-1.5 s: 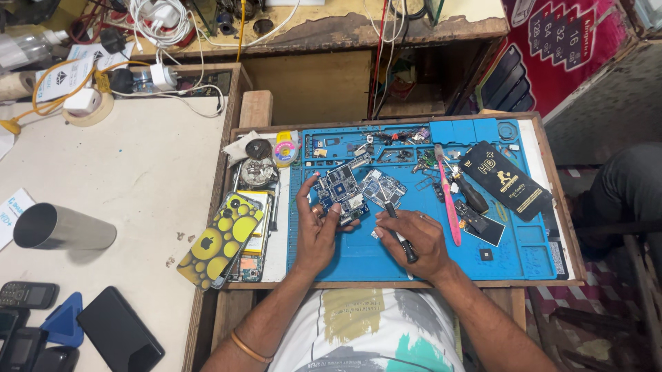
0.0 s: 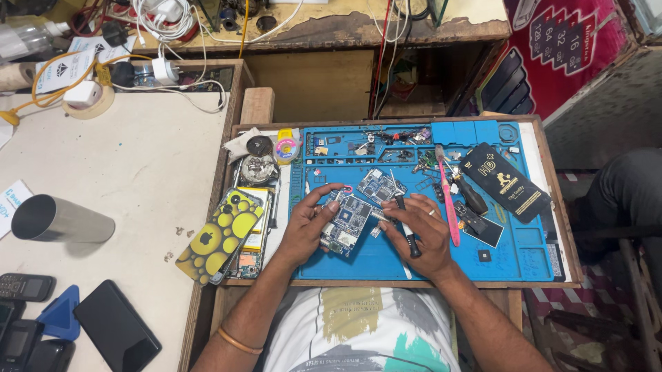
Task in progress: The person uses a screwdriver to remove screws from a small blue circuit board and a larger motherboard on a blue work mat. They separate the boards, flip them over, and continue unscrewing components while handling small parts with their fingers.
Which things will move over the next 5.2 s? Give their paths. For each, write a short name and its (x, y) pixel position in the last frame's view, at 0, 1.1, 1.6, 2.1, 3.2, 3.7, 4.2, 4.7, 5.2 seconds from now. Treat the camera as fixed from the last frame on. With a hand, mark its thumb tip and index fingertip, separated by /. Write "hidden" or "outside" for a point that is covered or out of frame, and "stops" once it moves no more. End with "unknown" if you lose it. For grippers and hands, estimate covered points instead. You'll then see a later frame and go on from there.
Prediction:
large blue circuit board: (346, 220) (345, 222) (352, 223) (353, 224) (357, 220) (348, 218) (342, 203) (336, 194) (336, 193)
black and white screwdriver: (407, 224) (398, 225) (412, 219) (417, 216) (424, 208) (421, 212) (426, 209) (415, 220) (411, 224)
left hand: (336, 205)/(344, 188) (341, 212)/(344, 190) (344, 216)/(343, 191) (346, 220)/(347, 194) (352, 260)/(348, 189) (343, 257)/(345, 187) (347, 242)/(326, 172) (346, 228)/(315, 167) (346, 226)/(314, 166)
right hand: (383, 226)/(387, 212) (381, 225)/(380, 213) (388, 219)/(393, 201) (392, 217)/(399, 197) (399, 209)/(406, 191) (394, 213)/(399, 196) (400, 210)/(411, 188) (404, 221)/(402, 196) (402, 220)/(397, 205)

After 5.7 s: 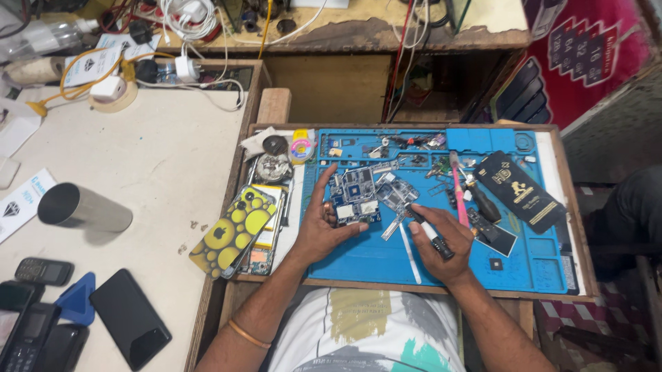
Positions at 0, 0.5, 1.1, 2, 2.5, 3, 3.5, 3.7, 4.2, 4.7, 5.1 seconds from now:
large blue circuit board: (354, 194) (349, 192) (349, 196) (352, 199) (349, 197) (352, 201) (358, 209) (357, 210) (356, 215) (346, 200) (368, 216)
black and white screwdriver: (425, 226) (400, 244) (401, 239) (402, 233) (424, 221) (416, 228) (410, 235) (405, 234) (394, 240) (406, 224) (403, 238)
left hand: (364, 227)/(334, 164) (361, 225)/(326, 167) (360, 228)/(327, 169) (358, 232)/(330, 172) (359, 230)/(329, 171) (355, 224)/(335, 172) (343, 210)/(346, 181) (340, 209)/(346, 182) (334, 201)/(349, 195) (319, 193)/(329, 184) (343, 206)/(353, 199)
right hand: (412, 224)/(416, 206) (390, 244)/(388, 227) (389, 236)/(389, 220) (391, 231)/(391, 217) (413, 217)/(416, 203) (404, 228)/(406, 213) (398, 232)/(401, 223) (398, 238)/(401, 221) (388, 243)/(390, 227) (398, 230)/(396, 217) (385, 232)/(385, 234)

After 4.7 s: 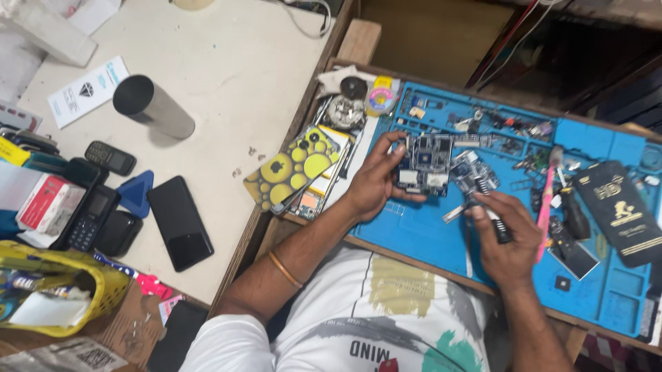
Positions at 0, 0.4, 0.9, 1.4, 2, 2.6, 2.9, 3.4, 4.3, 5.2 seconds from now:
large blue circuit board: (426, 162) (447, 187) (445, 190) (447, 189) (444, 192) (445, 195) (444, 195) (481, 179) (451, 188) (444, 194)
black and white screwdriver: (489, 207) (479, 220) (482, 222) (486, 222) (485, 225) (488, 226) (487, 226) (516, 222) (479, 222) (482, 224)
left hand: (400, 148)/(411, 139) (423, 169)/(435, 163) (421, 174)/(428, 174) (421, 174)/(430, 171) (420, 176)/(421, 179) (420, 180)/(418, 183) (420, 179)/(416, 183) (431, 187)/(443, 179) (425, 180)/(430, 158) (419, 175)/(424, 167)
right hand: (478, 211)/(480, 196) (460, 209)/(458, 209) (461, 206)/(464, 206) (465, 205)/(464, 207) (463, 209)/(465, 210) (465, 209)/(464, 210) (464, 209)/(463, 210) (497, 203)/(490, 205) (458, 213)/(463, 212) (462, 215)/(463, 212)

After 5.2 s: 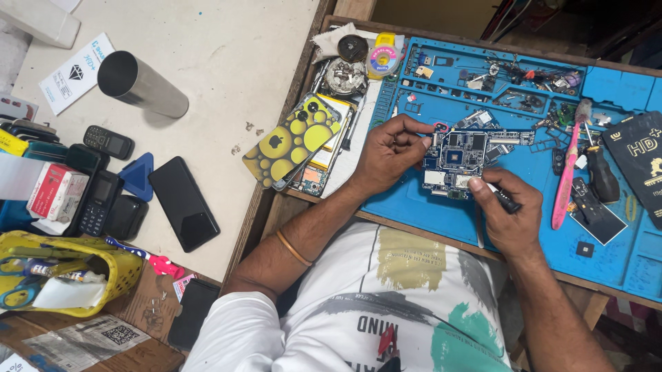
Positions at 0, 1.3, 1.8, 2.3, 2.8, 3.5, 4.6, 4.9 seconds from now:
large blue circuit board: (454, 161) (452, 150) (434, 150) (420, 130) (423, 134) (426, 132) (422, 130) (420, 128)
black and white screwdriver: (495, 192) (503, 184) (485, 184) (475, 185) (483, 185) (480, 184) (457, 194) (451, 194)
left hand: (426, 142)/(432, 132) (434, 152)/(438, 139) (427, 138)/(427, 127) (407, 115)/(415, 99) (414, 122)/(425, 107) (417, 129)/(424, 109) (426, 143)/(426, 120) (425, 143)/(424, 119)
right hand: (474, 183)/(475, 180) (486, 175)/(481, 171) (473, 184)/(469, 174) (466, 188)/(471, 170) (475, 186)/(476, 173) (471, 187)/(474, 170) (451, 199)/(453, 175) (436, 204)/(439, 177)

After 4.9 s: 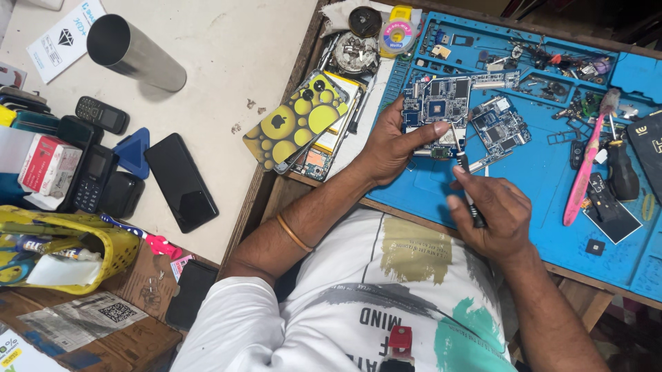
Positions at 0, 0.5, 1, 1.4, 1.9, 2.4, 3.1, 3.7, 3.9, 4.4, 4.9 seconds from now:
black and white screwdriver: (468, 186) (468, 178) (484, 175) (485, 176) (485, 178) (479, 171) (483, 174) (476, 173) (473, 171) (480, 175) (477, 168)
right hand: (449, 195)/(456, 167) (465, 189)/(472, 158) (480, 179)/(484, 158) (477, 179)/(481, 153) (475, 178)/(479, 153) (473, 174)/(476, 148) (477, 176)/(479, 152) (469, 171)/(473, 144) (466, 170)/(471, 144) (472, 175)/(474, 152) (472, 166)/(475, 147)

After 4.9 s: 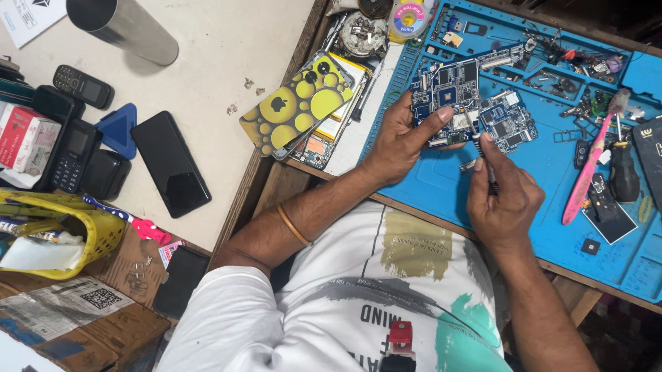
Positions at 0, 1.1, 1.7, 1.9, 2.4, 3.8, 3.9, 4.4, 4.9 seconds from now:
large blue circuit board: (447, 101) (447, 110) (448, 112) (447, 108) (456, 116) (444, 104) (445, 106) (448, 114) (445, 120)
black and white screwdriver: (486, 162) (506, 154) (496, 171) (487, 165) (545, 141) (548, 144) (539, 144) (531, 176) (547, 192)
left hand: (446, 114)/(450, 95) (451, 126)/(451, 101) (453, 125)/(453, 109) (450, 121)/(451, 106) (456, 128)/(456, 117) (448, 119)/(447, 103) (449, 120)/(449, 102) (454, 128)/(453, 108) (453, 123)/(453, 108)
right hand: (480, 159)/(485, 140) (508, 162)/(515, 136) (491, 170)/(490, 147) (484, 167)/(486, 141) (537, 154)/(552, 130) (541, 155)/(544, 139) (536, 156)/(532, 142) (505, 178)/(517, 149) (524, 184)/(526, 177)

